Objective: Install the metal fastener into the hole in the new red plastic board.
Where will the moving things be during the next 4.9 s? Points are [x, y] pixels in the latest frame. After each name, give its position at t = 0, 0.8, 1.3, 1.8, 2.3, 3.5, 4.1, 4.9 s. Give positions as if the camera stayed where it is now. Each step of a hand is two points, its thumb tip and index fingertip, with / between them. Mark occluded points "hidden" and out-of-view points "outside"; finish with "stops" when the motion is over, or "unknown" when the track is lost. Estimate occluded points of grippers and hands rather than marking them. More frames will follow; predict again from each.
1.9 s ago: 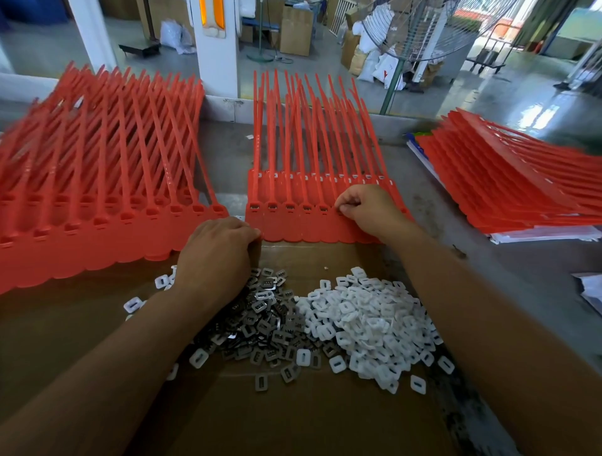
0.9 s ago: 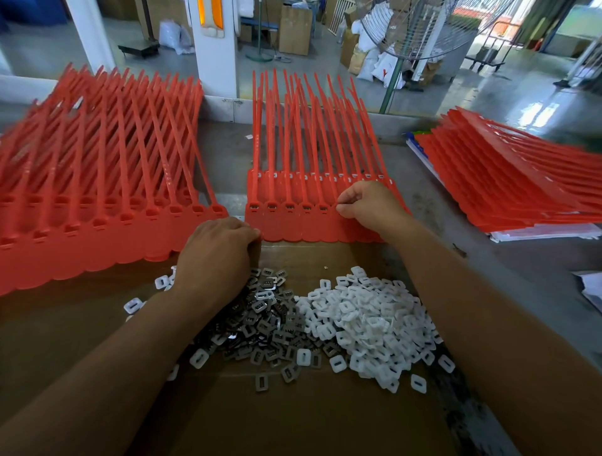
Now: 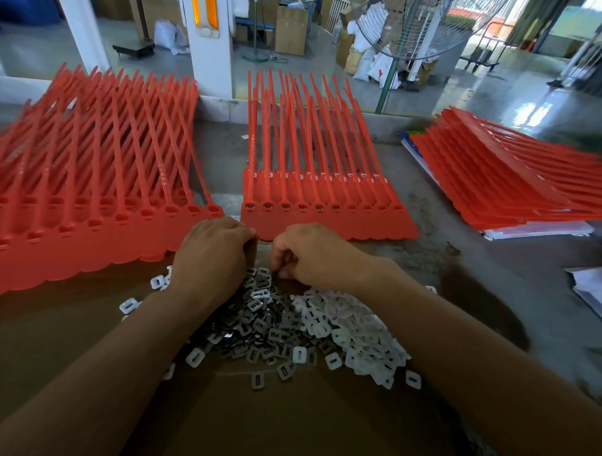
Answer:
small metal fastener: [276, 274] [347, 208] stops
small metal fastener: hidden hidden hidden hidden hidden [271, 278] [315, 238] [370, 203]
right hand: [276, 270]/[266, 267] [347, 208]/[341, 204] [349, 207]/[342, 202] [349, 209]/[347, 203] [349, 206]/[348, 205] [271, 276]/[259, 272] [313, 236]/[304, 238] [371, 198]/[362, 199]

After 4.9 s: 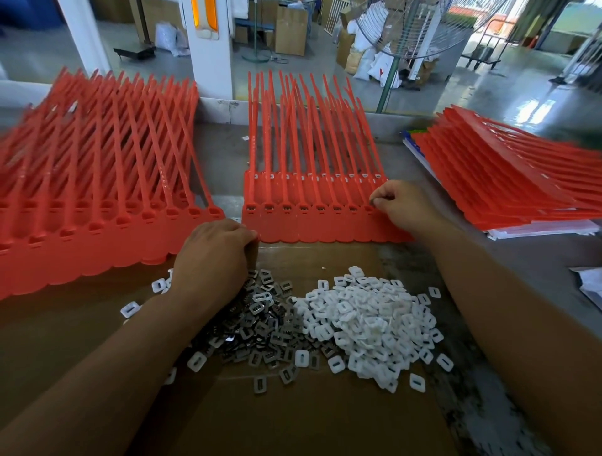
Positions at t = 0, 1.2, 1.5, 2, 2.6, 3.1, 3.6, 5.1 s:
small metal fastener: hidden hidden hidden hidden [290, 287] [363, 215] [386, 206] [385, 208]
right hand: [373, 198]/[365, 200] [369, 207]/[363, 203] [370, 206]/[364, 202] [299, 260]/[292, 257] [286, 280]/[275, 280] [356, 214]/[354, 214] [387, 201]/[380, 203] [395, 197]/[387, 193]

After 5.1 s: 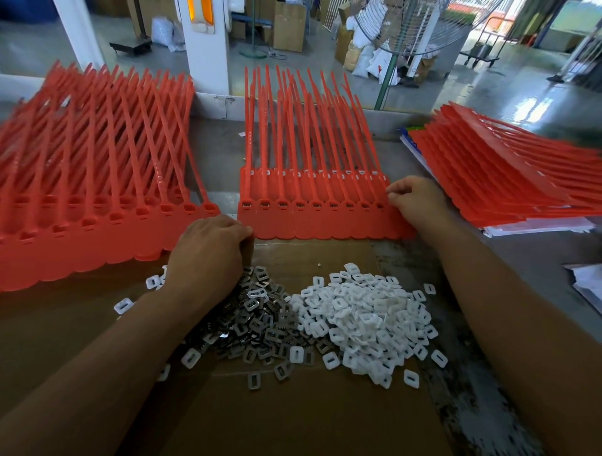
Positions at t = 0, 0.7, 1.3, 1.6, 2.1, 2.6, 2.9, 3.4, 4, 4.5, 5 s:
small metal fastener: hidden hidden [257, 271] [268, 259] [270, 262] [297, 239] [369, 200] [394, 203] stops
right hand: [391, 193]/[383, 189] [291, 245]/[285, 241] [260, 265]/[248, 260] [269, 249]/[262, 253] [275, 259]/[272, 261] [300, 236]/[285, 232] [368, 199]/[366, 198] [398, 200]/[388, 201] [397, 201]/[389, 200] stops

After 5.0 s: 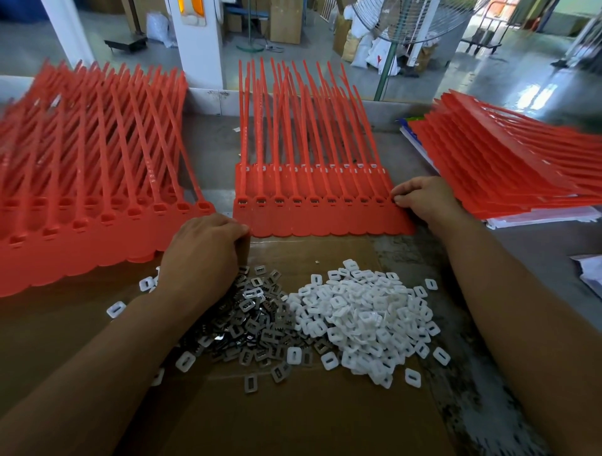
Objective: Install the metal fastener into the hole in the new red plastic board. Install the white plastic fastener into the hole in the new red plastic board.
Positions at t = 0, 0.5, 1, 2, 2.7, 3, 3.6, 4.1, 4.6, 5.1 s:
white plastic fastener: [316, 279] [316, 279] [314, 280] [277, 198] [244, 200] stops
left hand: [224, 235]/[242, 219] [225, 237]/[244, 222] [228, 237]/[245, 222] [229, 238]/[246, 221] [234, 243]/[246, 233] [234, 243]/[247, 225] [239, 242]/[248, 226] [235, 244]/[247, 229] [231, 239]/[247, 224] [226, 236]/[245, 220]
right hand: [395, 200]/[389, 191] [391, 187]/[389, 177] [307, 278]/[298, 274] [271, 197]/[266, 196] [242, 192]/[237, 194] [244, 190]/[243, 193] [238, 199]/[246, 187] [241, 196]/[251, 184] [282, 218]/[283, 221] [324, 283]/[320, 277]

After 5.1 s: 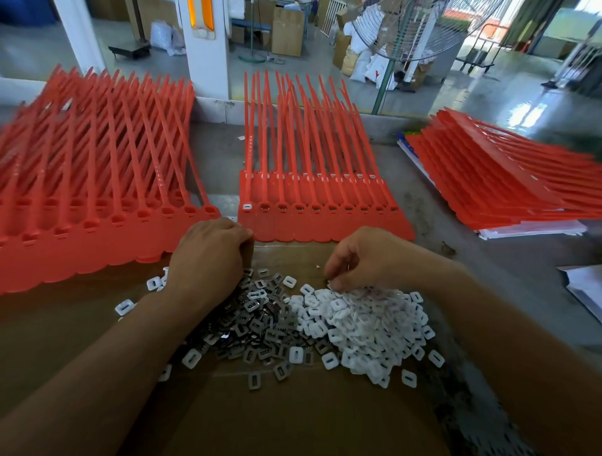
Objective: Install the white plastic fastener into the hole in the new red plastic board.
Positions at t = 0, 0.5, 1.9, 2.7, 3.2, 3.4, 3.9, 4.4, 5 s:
white plastic fastener: [332, 284] [333, 278] [265, 205] stops
left hand: [230, 241]/[248, 226] [231, 241]/[249, 226] [235, 244]/[249, 231] [234, 247]/[247, 238] [236, 246]/[251, 235] [237, 246]/[252, 232] [235, 248]/[249, 238] [229, 245]/[247, 228] [230, 245]/[247, 229]
right hand: [324, 288]/[321, 281] [321, 267]/[322, 275] [267, 201]/[261, 199] [262, 203]/[264, 202] [261, 205]/[271, 195] [261, 202]/[272, 191] [273, 212]/[272, 211] [294, 279]/[288, 274] [282, 277]/[276, 275]

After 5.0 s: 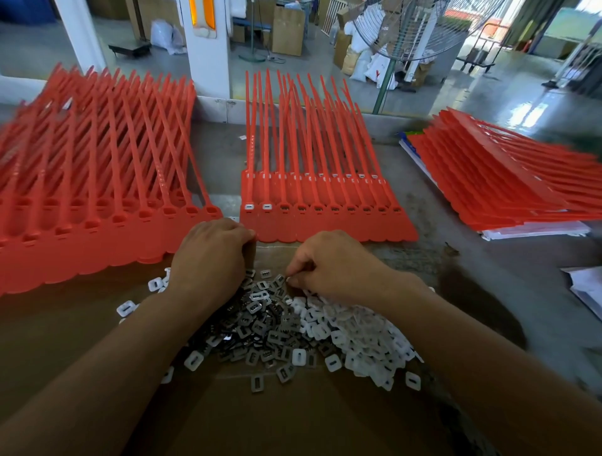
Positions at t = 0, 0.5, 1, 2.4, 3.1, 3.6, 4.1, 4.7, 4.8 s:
white plastic fastener: [289, 280] [289, 255] [290, 205] [286, 209] stops
white plastic fastener: [310, 291] [310, 291] [310, 291] [310, 291] [310, 291] [308, 291] [306, 288] [311, 250] [311, 239]
left hand: [232, 245]/[250, 229] [233, 244]/[251, 227] [239, 240]/[252, 226] [236, 250]/[249, 244] [235, 246]/[251, 235] [230, 243]/[250, 225] stops
right hand: [284, 277]/[278, 275] [286, 259]/[285, 255] [289, 201]/[285, 203] [280, 206]/[288, 195] [285, 214]/[285, 212] [304, 287]/[291, 284] [306, 291]/[293, 283] [307, 250]/[307, 249] [311, 237]/[309, 237]

